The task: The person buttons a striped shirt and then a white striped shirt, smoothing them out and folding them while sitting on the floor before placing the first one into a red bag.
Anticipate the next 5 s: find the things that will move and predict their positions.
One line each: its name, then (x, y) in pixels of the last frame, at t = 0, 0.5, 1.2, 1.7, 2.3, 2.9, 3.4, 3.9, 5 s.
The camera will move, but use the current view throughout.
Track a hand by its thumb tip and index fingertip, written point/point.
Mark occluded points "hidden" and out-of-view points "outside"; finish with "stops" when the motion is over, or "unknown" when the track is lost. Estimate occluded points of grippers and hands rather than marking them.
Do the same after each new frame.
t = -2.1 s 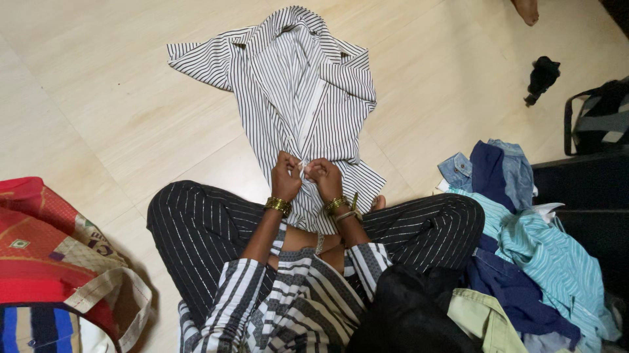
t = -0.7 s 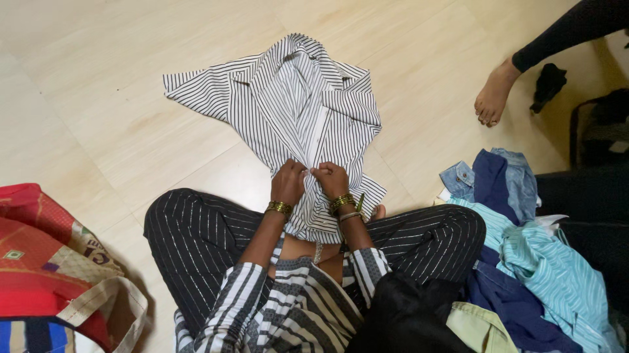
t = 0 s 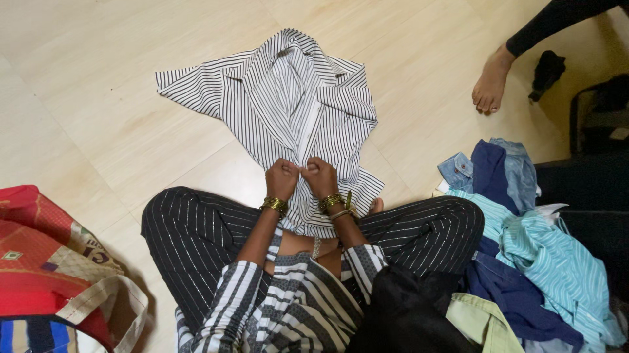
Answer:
left hand: (295, 165)/(291, 168) (297, 168)/(294, 170) (297, 165)/(293, 167) (294, 167)/(298, 168) (292, 143)/(297, 136) (317, 145)/(332, 143) (346, 167)/(344, 153) (288, 168)/(289, 163) (289, 168)/(287, 168)

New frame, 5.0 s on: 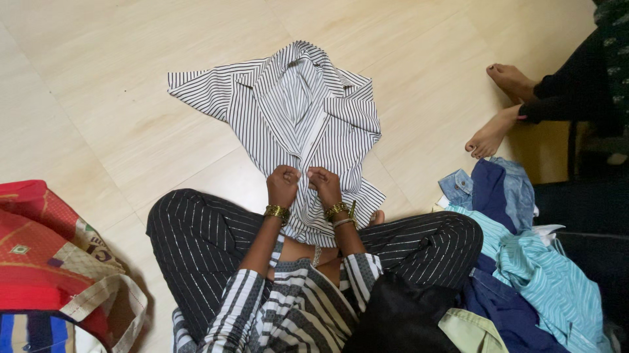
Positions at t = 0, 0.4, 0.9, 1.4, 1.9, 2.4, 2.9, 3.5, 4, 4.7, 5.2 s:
white shirt with black stripes: (301, 137) (300, 138) (301, 138) (301, 140) (300, 139) (300, 140) (306, 143) (309, 149) (305, 152) stops
left hand: (298, 174)/(295, 174) (298, 175)/(295, 175) (300, 176)/(295, 178) (297, 170)/(295, 176) (295, 172)/(295, 177) (297, 170)/(295, 176) (306, 186)/(306, 188) (309, 171)/(300, 173) (296, 178)/(299, 178) (297, 175)/(296, 177) (296, 170)/(294, 171)
right hand: (309, 173)/(307, 171) (308, 178)/(306, 172) (305, 177)/(306, 175) (300, 176)/(305, 171) (297, 177)/(302, 171) (300, 176)/(303, 170) (323, 162)/(320, 163) (317, 177)/(320, 175) (310, 175)/(313, 171) (301, 179)/(306, 174) (310, 173)/(306, 173)

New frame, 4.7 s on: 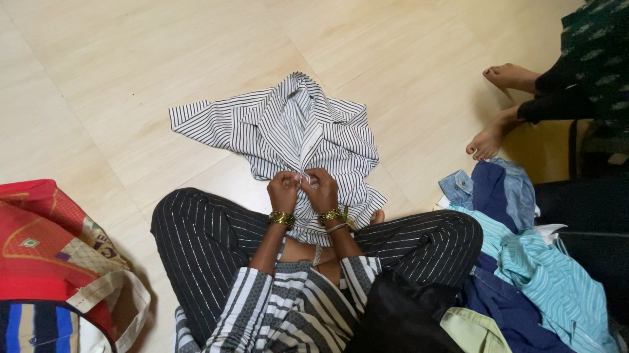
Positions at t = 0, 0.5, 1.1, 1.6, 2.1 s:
left hand: (298, 175)/(297, 177) (296, 171)/(295, 171) (306, 176)/(302, 175) (299, 174)/(297, 176) (317, 196)/(316, 199)
right hand: (301, 179)/(307, 173) (310, 173)/(306, 173) (306, 176)/(312, 172) (302, 178)/(307, 175) (338, 162)/(328, 167)

